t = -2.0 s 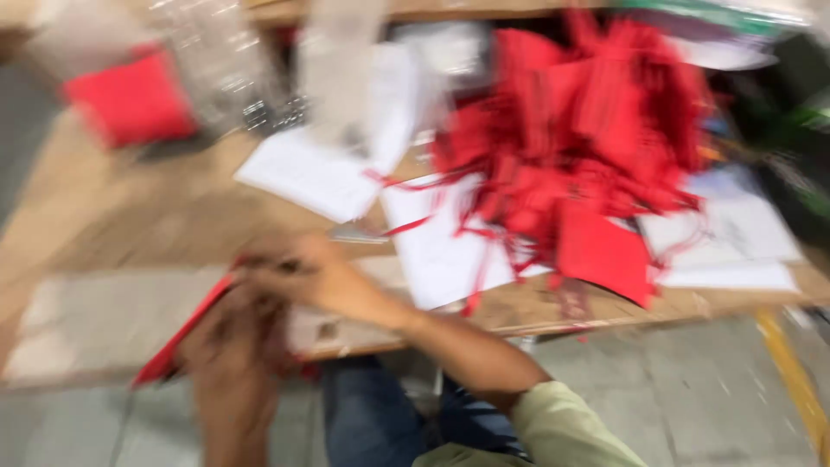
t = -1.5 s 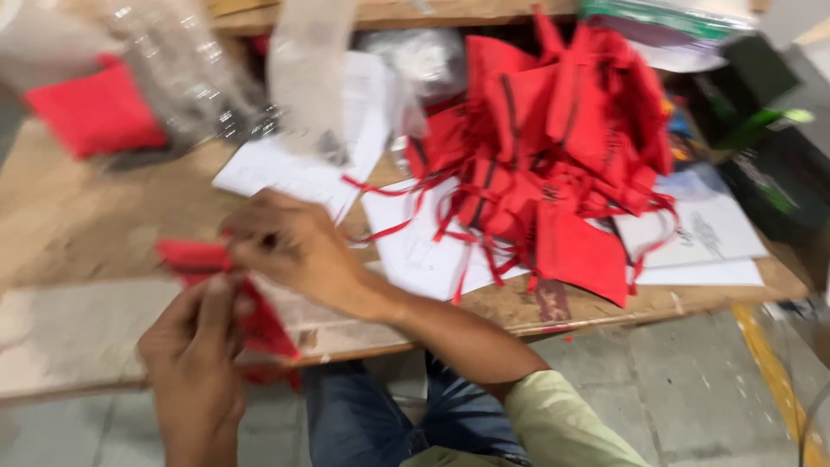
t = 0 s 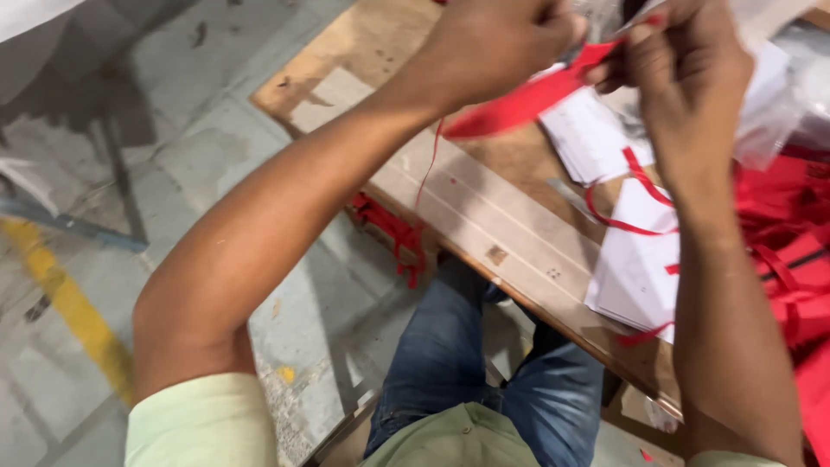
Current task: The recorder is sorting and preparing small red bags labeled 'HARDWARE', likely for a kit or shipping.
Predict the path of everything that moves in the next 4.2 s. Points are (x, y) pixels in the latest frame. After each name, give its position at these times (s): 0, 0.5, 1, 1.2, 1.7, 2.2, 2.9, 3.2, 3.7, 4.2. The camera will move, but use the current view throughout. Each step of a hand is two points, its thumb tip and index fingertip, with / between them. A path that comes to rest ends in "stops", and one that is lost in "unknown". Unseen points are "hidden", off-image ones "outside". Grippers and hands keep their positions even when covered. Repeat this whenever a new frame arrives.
red HARDWARE zip pouch: (525, 101) (505, 141) (480, 157) (472, 150) (484, 154) (486, 152) (489, 163) stops
long red ribbon: (429, 169) (496, 183) (460, 202) (456, 199) (484, 195) (470, 192) (492, 201) (496, 197) (472, 210) (457, 249)
left hand: (578, 33)/(554, 48) (491, 186)/(503, 184) (495, 195)/(497, 186) (481, 185)/(482, 172) (481, 194)/(482, 174) (475, 188)/(475, 189) (479, 196)/(484, 195) (470, 193)/(479, 201) (497, 206)/(500, 192) (488, 202)/(496, 196)
right hand: (642, 31)/(647, 41) (516, 206)/(512, 193) (504, 181)/(498, 176) (491, 174)/(482, 173) (492, 172)/(485, 175) (486, 205)/(478, 198) (515, 195)/(516, 185) (524, 202)/(527, 194) (514, 208)/(510, 183) (508, 202)/(509, 174)

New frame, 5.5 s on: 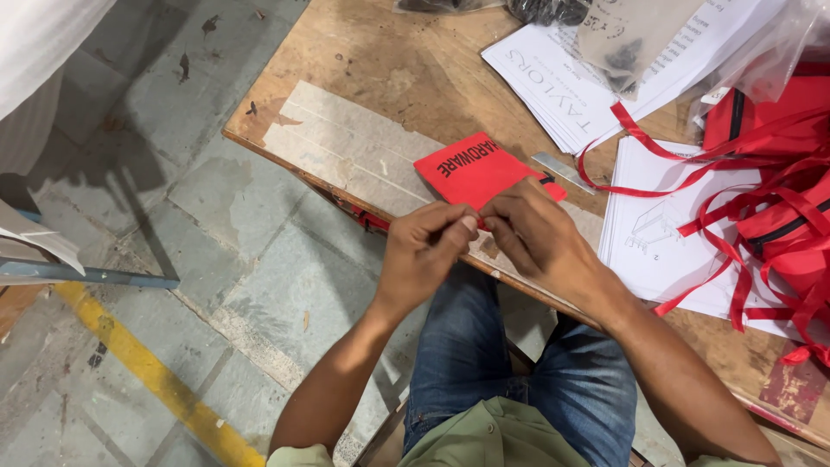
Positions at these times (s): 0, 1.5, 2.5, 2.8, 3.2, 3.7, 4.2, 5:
red HARDWARE zip pouch: (480, 174) (484, 175) (455, 74) stops
small metal blade: (562, 173) (562, 173) (562, 173) (497, 238) (502, 277) (507, 307) hidden hidden
long red ribbon: (477, 223) (478, 225) (440, 242) (442, 256) (453, 275) (486, 279) (507, 284) (416, 291)
left hand: (472, 223)/(477, 215) (460, 229)/(469, 228) (441, 302)/(453, 290) (446, 319)/(458, 308) (458, 336)/(472, 324) (478, 327)/(484, 316) (506, 288)/(515, 279) (492, 359)/(514, 304)
right hand: (491, 230)/(490, 213) (496, 234)/(497, 227) (532, 243)/(558, 191) (495, 298)/(510, 246) (515, 299)/(511, 278) (518, 315)/(502, 302) (543, 291)/(543, 293) (561, 232)/(559, 224)

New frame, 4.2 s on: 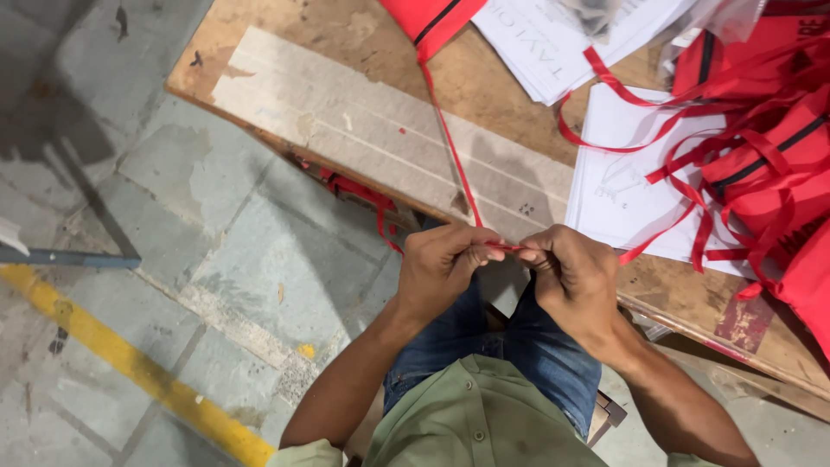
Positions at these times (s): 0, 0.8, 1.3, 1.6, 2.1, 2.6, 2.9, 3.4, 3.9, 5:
red HARDWARE zip pouch: (432, 18) (432, 18) (400, 11) outside hidden hidden hidden hidden hidden hidden
red HARDWARE zip pouch: hidden hidden outside outside outside outside outside outside (395, 155) (391, 148)
long red ribbon: (490, 241) (397, 255) (415, 290) (426, 264) (434, 263) (462, 272) (421, 295) (387, 284) (402, 242) (368, 212)
left hand: (489, 245)/(498, 235) (478, 318)/(498, 262) (452, 366)/(463, 316) (435, 350)/(442, 311) (497, 337)/(500, 330) (459, 282)/(468, 273) (414, 311)/(425, 298) (385, 293)/(389, 284) (410, 243)/(394, 212) (447, 160)/(460, 118)
right hand: (528, 246)/(527, 248) (544, 185)/(542, 176) (428, 50)/(410, 22) outside unknown

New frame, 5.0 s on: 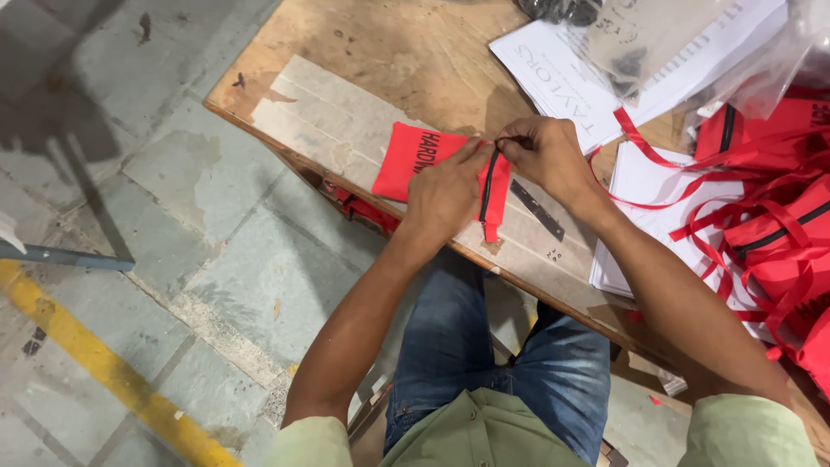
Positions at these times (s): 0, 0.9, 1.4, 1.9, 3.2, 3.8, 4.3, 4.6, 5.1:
red HARDWARE zip pouch: (421, 162) (425, 165) (445, 167) stops
long red ribbon: (386, 223) (488, 202) (465, 234) (505, 248) (427, 257) (435, 270) (554, 306) (552, 307) (561, 292)
left hand: (472, 180)/(490, 141) (474, 187)/(489, 150) (417, 221)/(441, 170) (491, 285)/(473, 212) (504, 312)/(524, 288) (512, 291)/(483, 309) (518, 307)/(519, 290) (520, 301)/(510, 290) (503, 252)/(502, 211)
right hand: (507, 146)/(503, 137) (503, 131)/(506, 121) (498, 269)/(483, 237) (499, 262)/(483, 261) (524, 306)/(512, 298) (515, 312)/(513, 295) (529, 307)/(521, 296) (522, 307)/(518, 289) (544, 291)/(541, 276)

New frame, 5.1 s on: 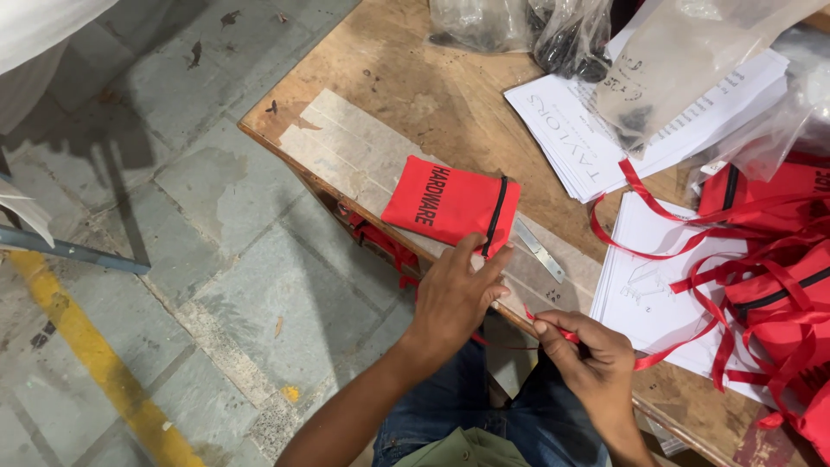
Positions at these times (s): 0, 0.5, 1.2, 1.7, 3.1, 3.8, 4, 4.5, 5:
red HARDWARE zip pouch: (453, 205) (449, 204) (455, 225) (453, 217) (461, 223) stops
long red ribbon: (560, 332) (549, 333) (541, 334) (503, 336) (483, 338) (472, 343) (469, 346) (472, 303) (485, 300)
left hand: (505, 289)/(507, 250) (490, 273)/(493, 250) (474, 294)/(467, 283) (475, 291)/(469, 283) (476, 300)/(473, 286) (471, 294)/(475, 285) (475, 293)/(482, 292) (453, 291)/(460, 296) (458, 303)/(468, 302)
right hand: (543, 330)/(541, 315) (536, 332)/(534, 318) (529, 334)/(527, 321) (523, 321)/(521, 312) (491, 306)/(491, 298) (494, 310)/(496, 306) (493, 311)/(494, 307) (487, 318)/(502, 304) (486, 302)/(483, 297)

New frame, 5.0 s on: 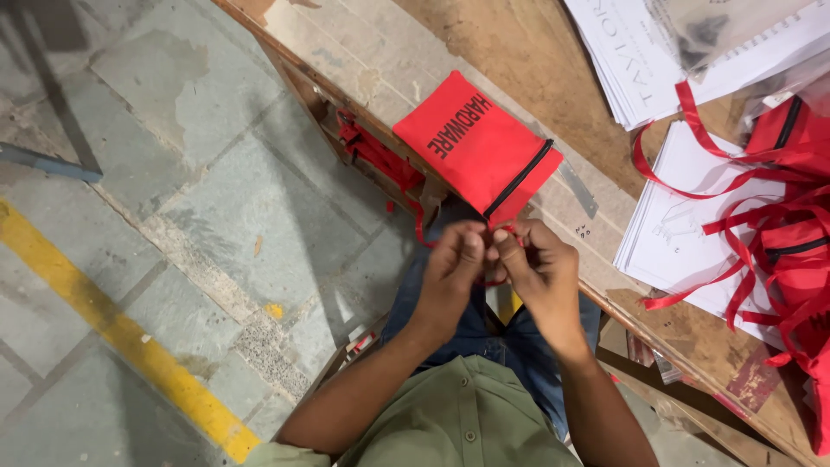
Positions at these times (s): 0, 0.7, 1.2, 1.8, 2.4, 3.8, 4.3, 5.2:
red HARDWARE zip pouch: (479, 147) (479, 150) (488, 192) (566, 240) (631, 277) (577, 243) (601, 238) (604, 242)
long red ribbon: (499, 233) (495, 250) (422, 299) (610, 168) (678, 158) (611, 124) (537, 226) (697, 119)
left hand: (470, 237)/(480, 235) (486, 239)/(499, 238) (460, 190)/(481, 187) (557, 162)/(549, 187) (654, 170)/(675, 163) (660, 136)/(662, 105) (661, 123)/(660, 136) (671, 110)/(689, 125)
right hand: (500, 236)/(496, 231) (516, 218)/(515, 207) (556, 166)/(549, 147) (635, 174)/(633, 163) (679, 163)/(683, 136) (629, 157)/(623, 119) (670, 162)/(708, 135) (683, 187)/(712, 170)

